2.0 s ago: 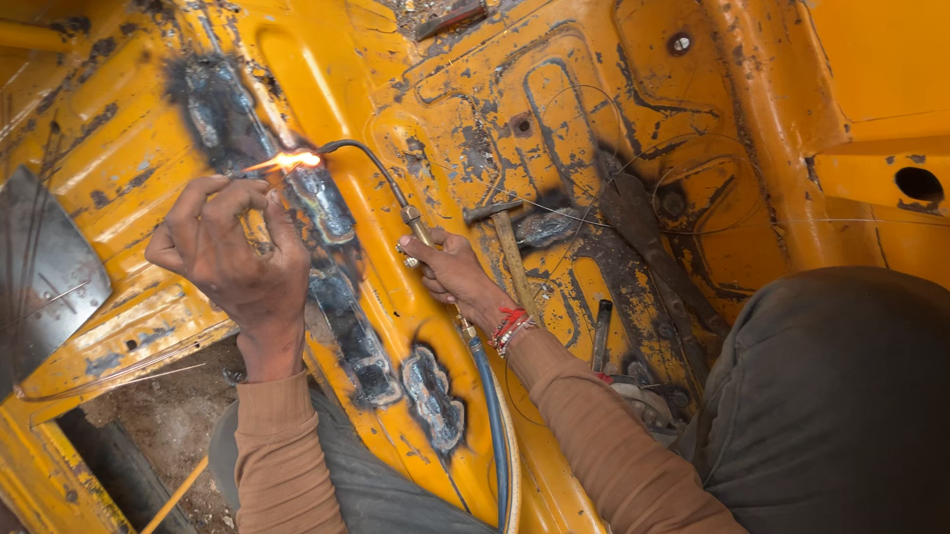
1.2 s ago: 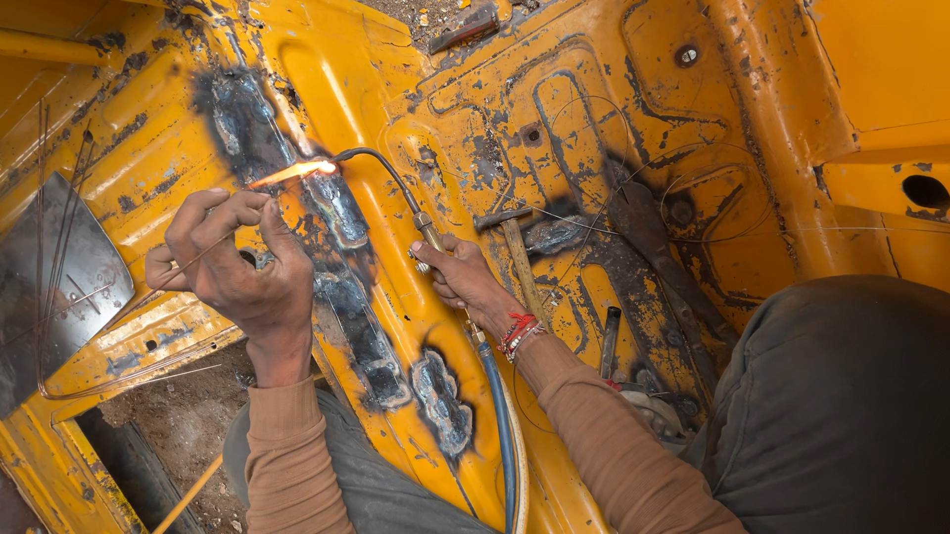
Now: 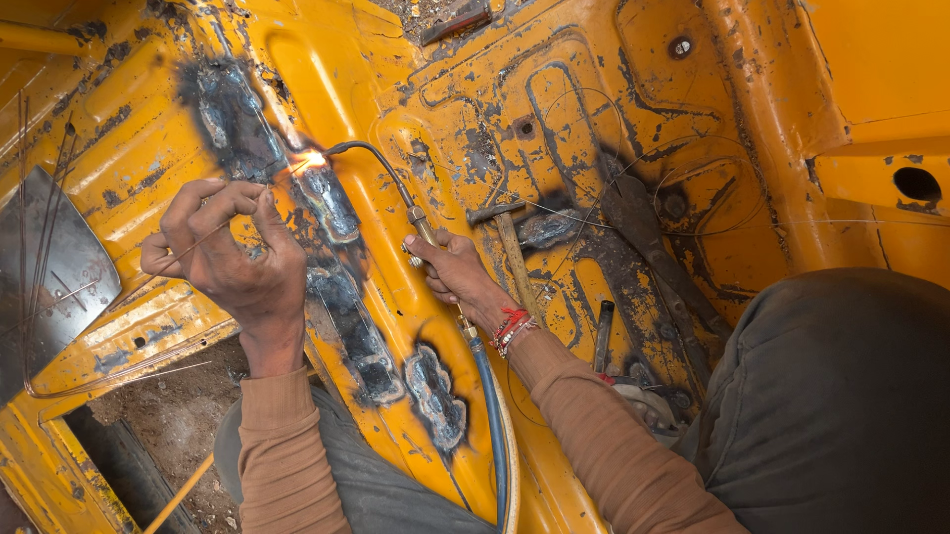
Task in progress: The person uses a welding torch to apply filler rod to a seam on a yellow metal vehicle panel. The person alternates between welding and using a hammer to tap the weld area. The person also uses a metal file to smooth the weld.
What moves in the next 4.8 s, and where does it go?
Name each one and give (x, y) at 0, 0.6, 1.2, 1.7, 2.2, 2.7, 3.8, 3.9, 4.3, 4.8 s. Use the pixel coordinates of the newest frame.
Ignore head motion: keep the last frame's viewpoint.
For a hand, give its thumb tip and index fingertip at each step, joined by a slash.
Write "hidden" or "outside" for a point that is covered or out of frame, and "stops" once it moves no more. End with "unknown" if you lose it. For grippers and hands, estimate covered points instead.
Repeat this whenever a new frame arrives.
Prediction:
brass gas welding torch: (422, 225) (423, 225) (423, 224) (423, 224) (421, 226) (420, 225) (499, 285) (497, 303) (489, 293) (489, 284)
thin copper filler rod: (196, 243) (198, 245) (202, 245) (206, 243) (212, 244) (209, 245) (187, 463) (248, 477) (428, 452) (494, 393)
left hand: (260, 199)/(252, 207) (262, 197)/(252, 201) (264, 197)/(257, 203) (267, 197)/(258, 202) (263, 191)/(261, 201) (258, 191)/(253, 200) (241, 470)/(229, 440) (321, 494)/(296, 449) (492, 476)/(463, 421) (540, 448)/(537, 385)
right hand: (405, 238)/(417, 248) (405, 235)/(421, 248) (406, 235)/(420, 247) (405, 233)/(419, 247) (403, 236)/(415, 247) (403, 236)/(417, 245) (464, 315)/(485, 297) (472, 326)/(493, 297) (466, 327)/(488, 339) (471, 316)/(496, 342)

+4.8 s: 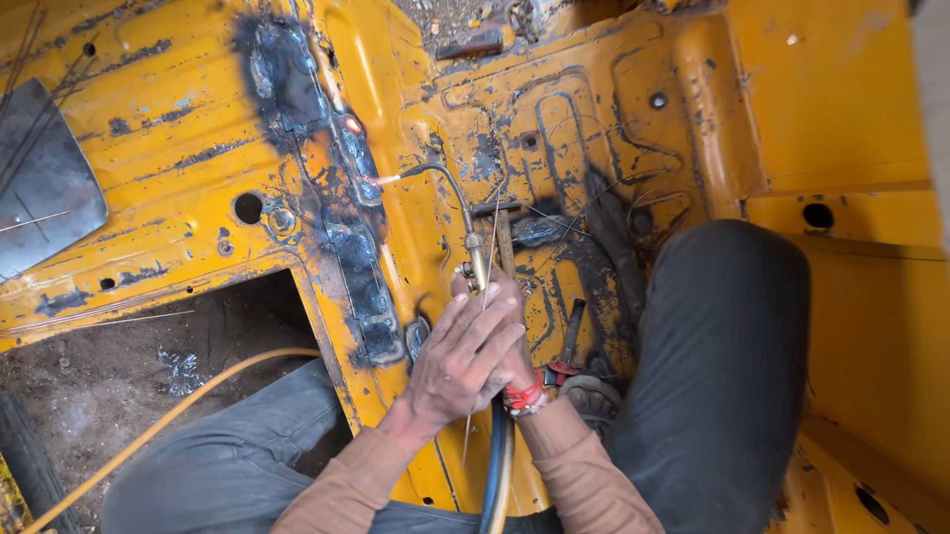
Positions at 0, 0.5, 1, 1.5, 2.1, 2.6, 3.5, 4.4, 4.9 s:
thin copper filler rod: (481, 329) (483, 322) (485, 325) (484, 328) (485, 325) (485, 318) (484, 315) stops
left hand: (517, 372)/(515, 326) (509, 365)/(516, 329) (509, 365)/(517, 331) (508, 359)/(519, 329) (507, 359)/(518, 334) (508, 359)/(519, 332) (506, 355)/(514, 329) stops
right hand: (456, 279)/(473, 305) (444, 301)/(450, 288) (446, 293)/(469, 283) (448, 301)/(457, 273) (443, 302)/(447, 273) (443, 309)/(448, 275) (442, 300)/(450, 271) (442, 296)/(445, 271) (433, 285)/(446, 260)

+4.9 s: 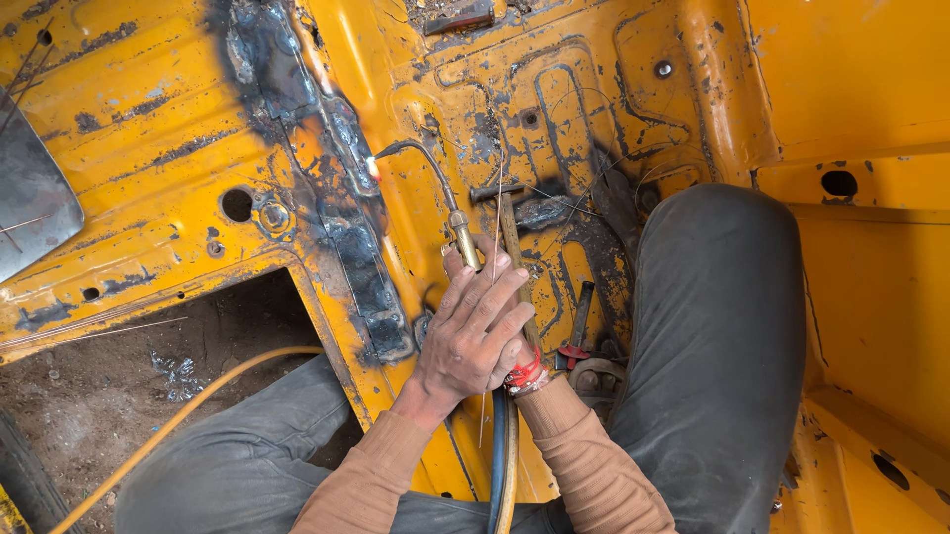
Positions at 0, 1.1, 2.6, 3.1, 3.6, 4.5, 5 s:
brass gas welding torch: (462, 233) (462, 230) (462, 222) (459, 219) (459, 215) stops
thin copper filler rod: (493, 294) (492, 292) (489, 279) (487, 276) (485, 273) (478, 268) (477, 267)
left hand: (520, 334)/(527, 310) (521, 333)/(525, 308) (519, 326)/(525, 296) (520, 324)/(526, 292) (517, 320)/(525, 287) (515, 312)/(520, 283) (513, 310)/(518, 282)
right hand: (440, 272)/(451, 245) (448, 281)/(450, 247) (443, 259)/(453, 237) (446, 248)/(456, 242) (441, 256)/(445, 233) (445, 239)/(457, 235) (446, 252)/(448, 228)

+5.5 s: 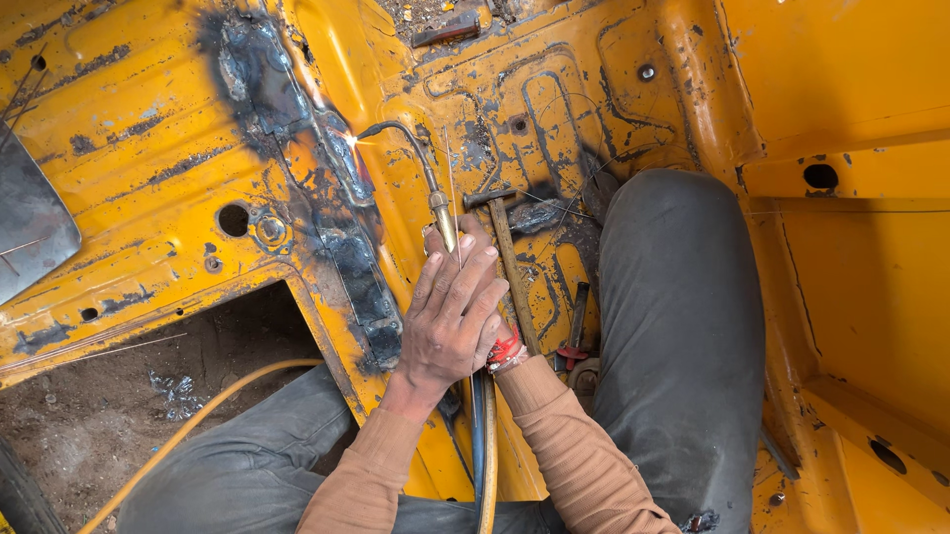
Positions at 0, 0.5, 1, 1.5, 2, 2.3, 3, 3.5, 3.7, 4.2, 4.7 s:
brass gas welding torch: (441, 212) (440, 212) (442, 217) (441, 222) (442, 223) (440, 223) (439, 225) (439, 226) (439, 224) (442, 229) (448, 233)
thin copper filler rod: (460, 267) (463, 269) (469, 271) (474, 278) (477, 281) (477, 281) (479, 283) (480, 283) (481, 281) (486, 284) (500, 286)
left hand: (497, 310)/(502, 282) (499, 311)/(503, 282) (506, 318)/(508, 287) (509, 321)/(511, 292) (508, 325)/(514, 293) (509, 324)/(513, 294) (510, 326)/(514, 297) (511, 325)/(516, 297) (510, 325)/(515, 297) (515, 326)/(520, 299) (528, 333)/(530, 304)
right hand: (429, 258)/(433, 233) (434, 260)/(431, 245) (433, 254)/(445, 242) (430, 275)/(430, 242) (432, 279)/(434, 245) (427, 271)/(430, 240) (431, 266)/(440, 244) (431, 264)/(443, 239) (432, 257)/(445, 243) (439, 276)/(436, 250) (439, 261)/(456, 248)

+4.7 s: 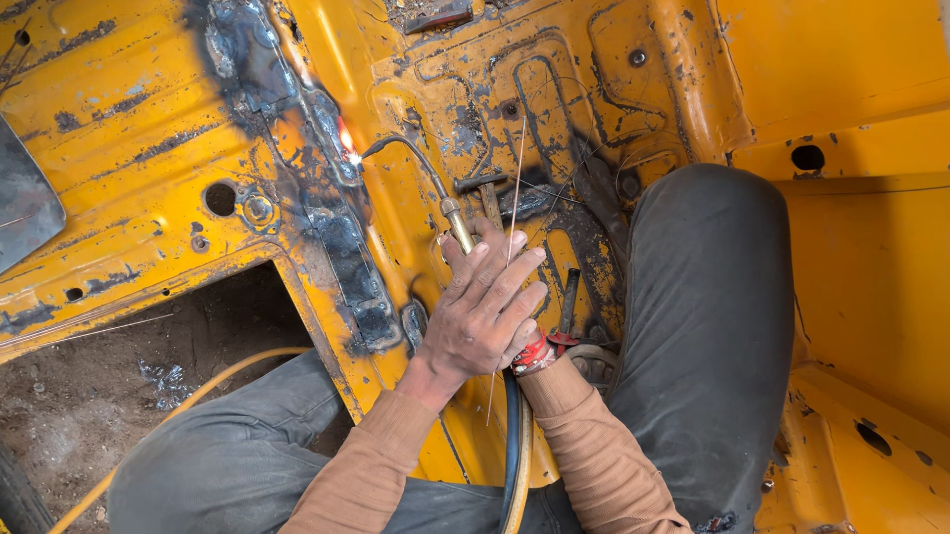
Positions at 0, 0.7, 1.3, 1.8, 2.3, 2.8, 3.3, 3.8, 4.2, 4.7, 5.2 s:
brass gas welding torch: (453, 218) (453, 219) (452, 215) (449, 221) (448, 226) (454, 213) (456, 205) (460, 196) (459, 196) (454, 202) (452, 211)
thin copper filler rod: (508, 270) (510, 272) (504, 267) (507, 273) (508, 273) (505, 267) (498, 257) (493, 251) (490, 252) (499, 256) (501, 263)
left hand: (537, 317)/(538, 288) (538, 317)/(540, 289) (533, 311)/(536, 288) (534, 316)/(537, 288) (537, 319)/(540, 289) (531, 310)/(536, 283) (531, 298)/(533, 270) (527, 291)/(533, 262) (523, 291)/(530, 259) (530, 297)/(532, 266) (532, 305)/(536, 276)
right hand: (444, 246)/(461, 233) (444, 262)/(449, 240) (442, 276)/(443, 239) (441, 251)/(456, 241) (436, 263)/(444, 238) (451, 265)/(446, 229) (449, 236)/(452, 224) (448, 228)/(460, 219) (449, 228)/(462, 212) (449, 245)/(446, 221) (447, 257)/(446, 237)

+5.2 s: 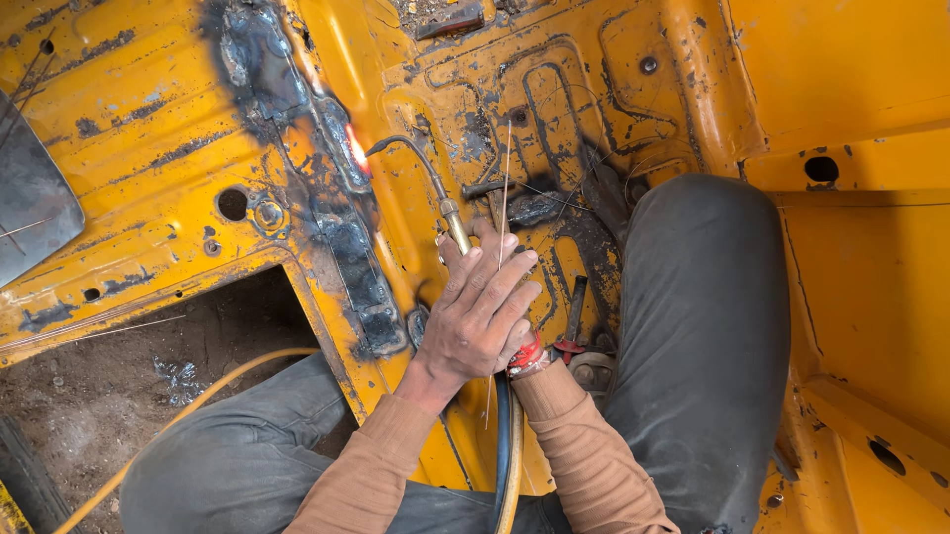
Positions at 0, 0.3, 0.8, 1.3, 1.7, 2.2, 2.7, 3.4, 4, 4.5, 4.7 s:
thin copper filler rod: (499, 273) (505, 279) (515, 282) (512, 280) (504, 271) (498, 266) (489, 262) (487, 265) (502, 279) (513, 286) (514, 287)
left hand: (529, 316)/(533, 287) (534, 324)/(538, 293) (541, 330)/(544, 298) (536, 323)/(543, 292) (530, 312)/(537, 282) (529, 305)/(534, 277) (522, 299)/(530, 267) (522, 298)/(529, 269) (532, 316)/(538, 283) (537, 331)/(545, 299) (537, 332)/(544, 300)
right hand: (447, 266)/(447, 245) (446, 250)/(459, 249) (449, 267)/(450, 255) (449, 255)/(452, 234) (455, 263)/(452, 234) (451, 251)/(451, 228) (444, 258)/(446, 222) (450, 245)/(462, 219) (444, 259)/(452, 236) (447, 271)/(446, 258) (453, 272)/(452, 255)

